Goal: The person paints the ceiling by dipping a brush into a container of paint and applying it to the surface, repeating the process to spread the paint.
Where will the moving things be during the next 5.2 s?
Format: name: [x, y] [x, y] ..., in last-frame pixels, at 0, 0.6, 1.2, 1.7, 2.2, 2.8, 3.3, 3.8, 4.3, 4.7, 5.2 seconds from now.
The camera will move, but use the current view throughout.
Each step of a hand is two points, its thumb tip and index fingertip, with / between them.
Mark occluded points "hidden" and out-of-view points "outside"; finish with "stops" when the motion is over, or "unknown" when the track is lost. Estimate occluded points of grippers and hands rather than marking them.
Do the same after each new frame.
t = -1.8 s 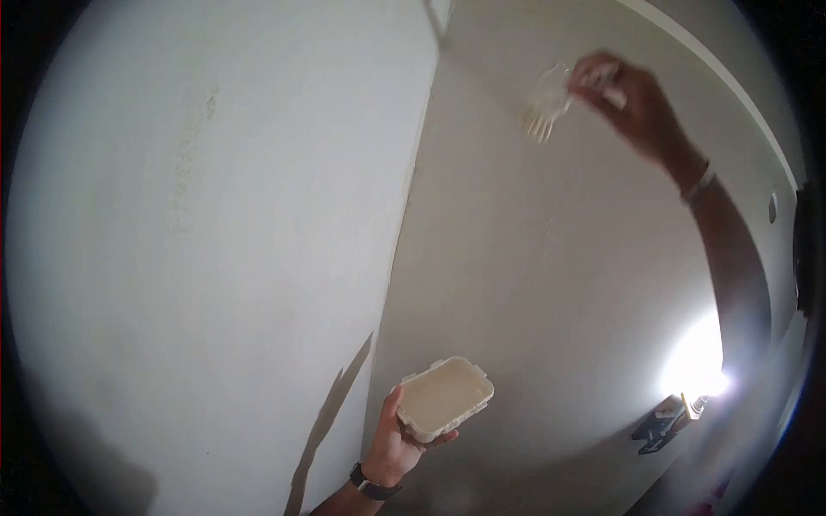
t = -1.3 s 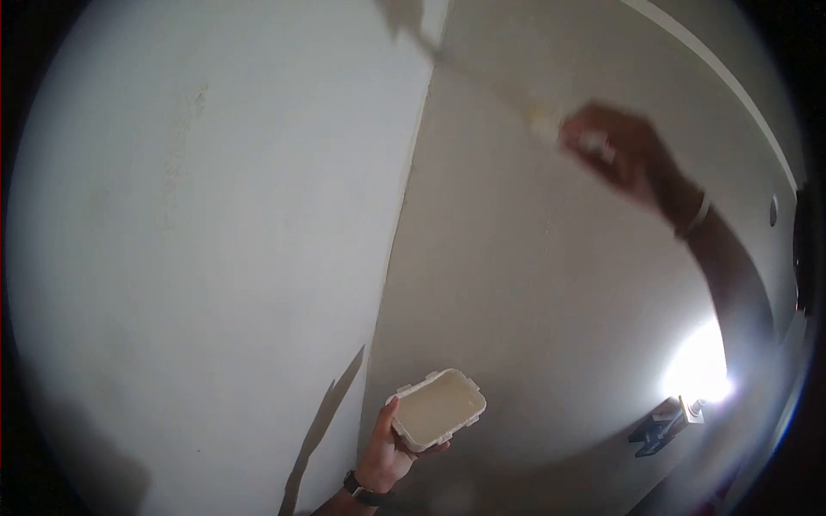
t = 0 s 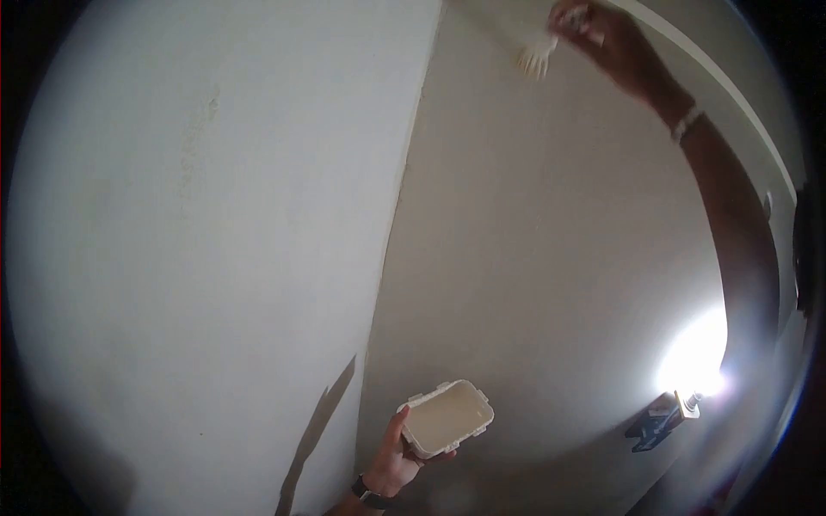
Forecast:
cream plastic paint container: [447, 419] [448, 427] [448, 428] [449, 428] [448, 422] [447, 416] [451, 432] stops
paint-covered paintbrush: [551, 39] [537, 231] [591, 70] [560, 93] [534, 188] [573, 5] [487, 301] [492, 305] [498, 309] [492, 318] [484, 329]
left hand: [406, 405]/[434, 404] [409, 413]/[437, 410] [408, 416]/[435, 410] [410, 414]/[432, 407] [410, 407]/[438, 405] [409, 400]/[435, 398] [410, 420]/[437, 414] [412, 421]/[437, 413] stops
right hand: [561, 30]/[561, 25] [542, 243]/[543, 230] [595, 79]/[595, 68] [572, 87]/[571, 81] [548, 221]/[545, 208] outside [502, 336]/[498, 323] outside [511, 337]/[506, 326] [651, 32]/[655, 27] [501, 356]/[495, 344]

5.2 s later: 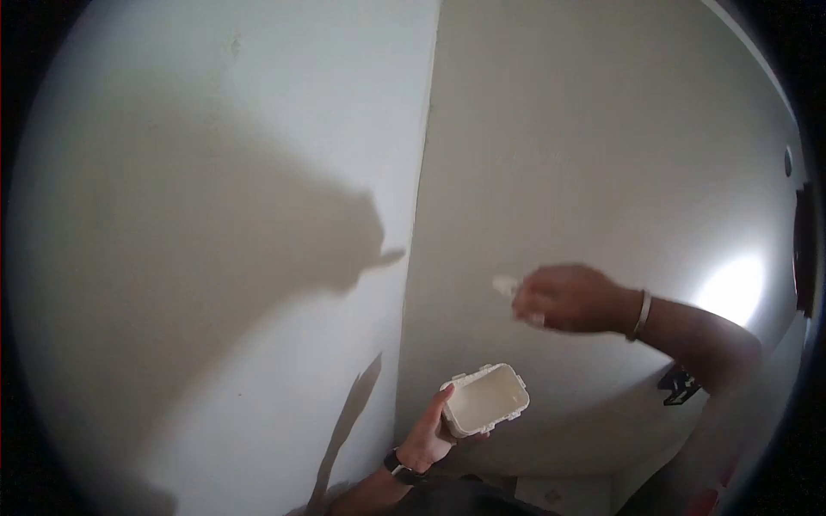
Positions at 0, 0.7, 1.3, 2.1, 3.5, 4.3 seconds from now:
cream plastic paint container: [485, 400] [486, 399] [487, 399] [482, 406] [493, 394] [531, 360]
paint-covered paintbrush: [514, 294] [507, 229] [547, 348] [555, 365] [578, 362] [607, 344]
left hand: [452, 384]/[477, 380] [453, 383]/[477, 383] [451, 384]/[470, 381] [450, 384]/[465, 389] [459, 375]/[473, 380] [498, 329]/[504, 333]
right hand: [527, 320]/[522, 309] [517, 263]/[504, 249] [555, 366]/[564, 349] [583, 358]/[579, 356] [610, 357]/[603, 354] [635, 348]/[628, 344]

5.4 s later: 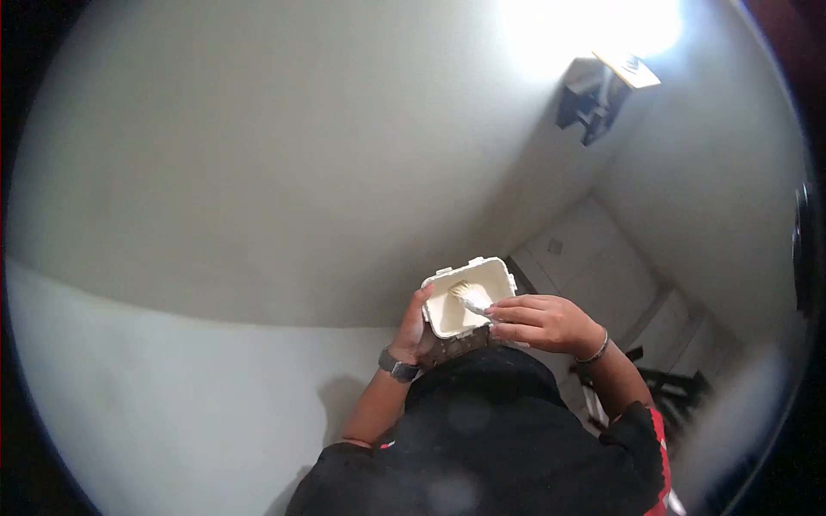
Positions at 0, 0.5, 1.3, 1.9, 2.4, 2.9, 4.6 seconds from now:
cream plastic paint container: [469, 298] [476, 301] [469, 311] [446, 298] [443, 313] hidden hidden
paint-covered paintbrush: [480, 308] [533, 291] [544, 306] [566, 259] hidden hidden hidden
left hand: [431, 282]/[457, 272] [436, 293]/[458, 278] [418, 293]/[455, 280] [405, 291]/[441, 277] [392, 302]/[432, 286] unknown
right hand: [507, 335]/[499, 327] [570, 294]/[566, 288] [588, 321]/[584, 314] [606, 315]/[601, 297] unknown

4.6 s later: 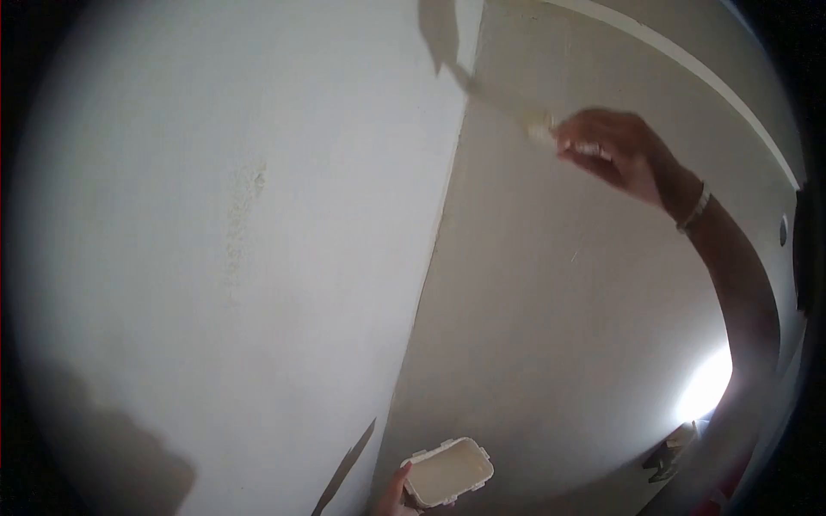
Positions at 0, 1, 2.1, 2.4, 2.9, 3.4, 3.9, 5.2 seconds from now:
paint-covered paintbrush: [561, 138] [586, 122] [573, 108] [599, 4] [570, 118] [570, 37] [547, 30] [504, 151]
right hand: [573, 143]/[569, 126] [598, 122]/[599, 108] [590, 102]/[587, 89] outside [581, 127]/[580, 114] [575, 40]/[575, 32] [554, 19]/[560, 20] [510, 165]/[510, 153]

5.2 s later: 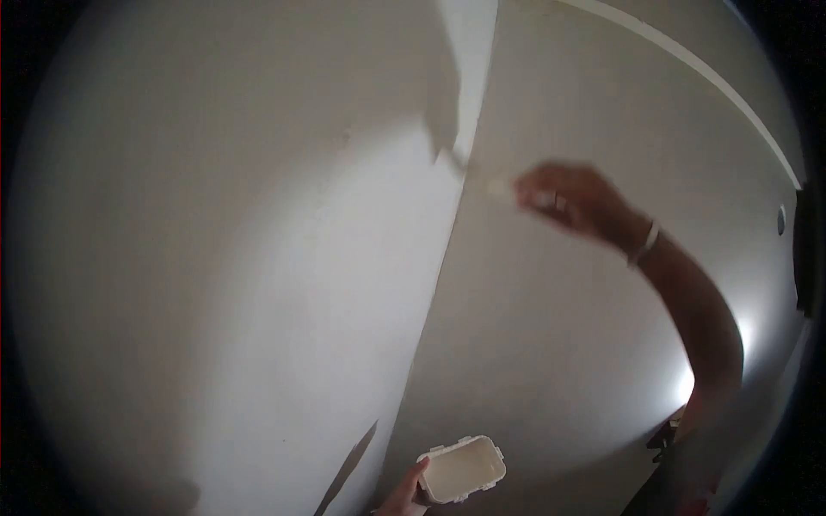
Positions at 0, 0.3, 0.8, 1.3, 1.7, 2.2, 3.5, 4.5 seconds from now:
cream plastic paint container: [462, 470] [462, 472] [461, 470] [457, 466] [457, 466] [459, 470] [425, 474] [426, 479]
paint-covered paintbrush: [521, 193] [500, 392] [501, 471] [468, 468] [493, 462] [504, 459] [587, 189] [621, 155]
left hand: [422, 459]/[454, 450] [426, 453]/[453, 442] [424, 457]/[451, 453] [426, 445]/[451, 447] [429, 449]/[449, 449] [431, 458]/[451, 451] [401, 463]/[422, 460] [395, 467]/[420, 465]
right hand: [527, 207]/[527, 196] [535, 425]/[516, 407] [538, 486]/[526, 480] [502, 486]/[488, 480] [516, 469]/[517, 464] [539, 460]/[532, 460] [601, 207]/[617, 185] [628, 152]/[630, 130]

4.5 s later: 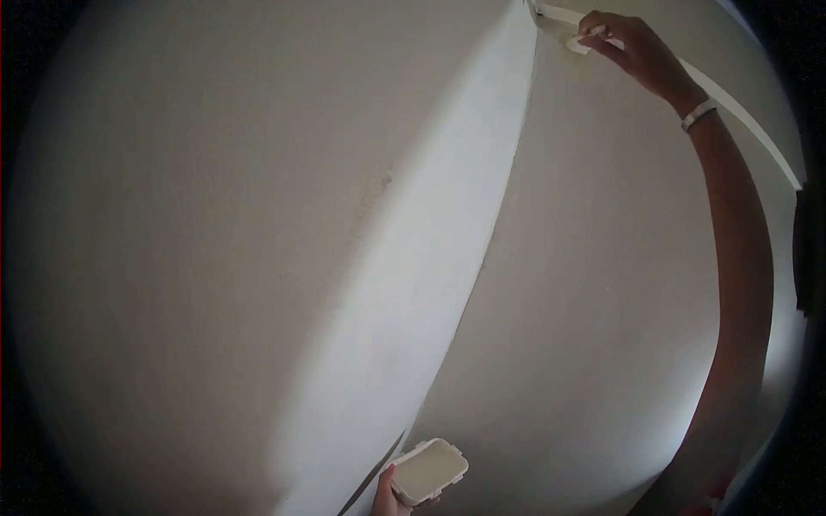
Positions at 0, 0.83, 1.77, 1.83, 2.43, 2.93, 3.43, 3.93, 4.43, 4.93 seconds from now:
paint-covered paintbrush: [586, 40] [578, 31] [590, 17] [590, 15] [556, 14] [544, 21] [542, 20] [545, 28] outside [545, 3]
right hand: [592, 34]/[590, 25] [579, 19]/[582, 18] [599, 9]/[601, 9] [595, 10]/[597, 9] [559, 8]/[561, 5] [549, 13]/[551, 9] [550, 14]/[553, 12] [549, 12]/[552, 9] outside [551, 5]/[555, 4]

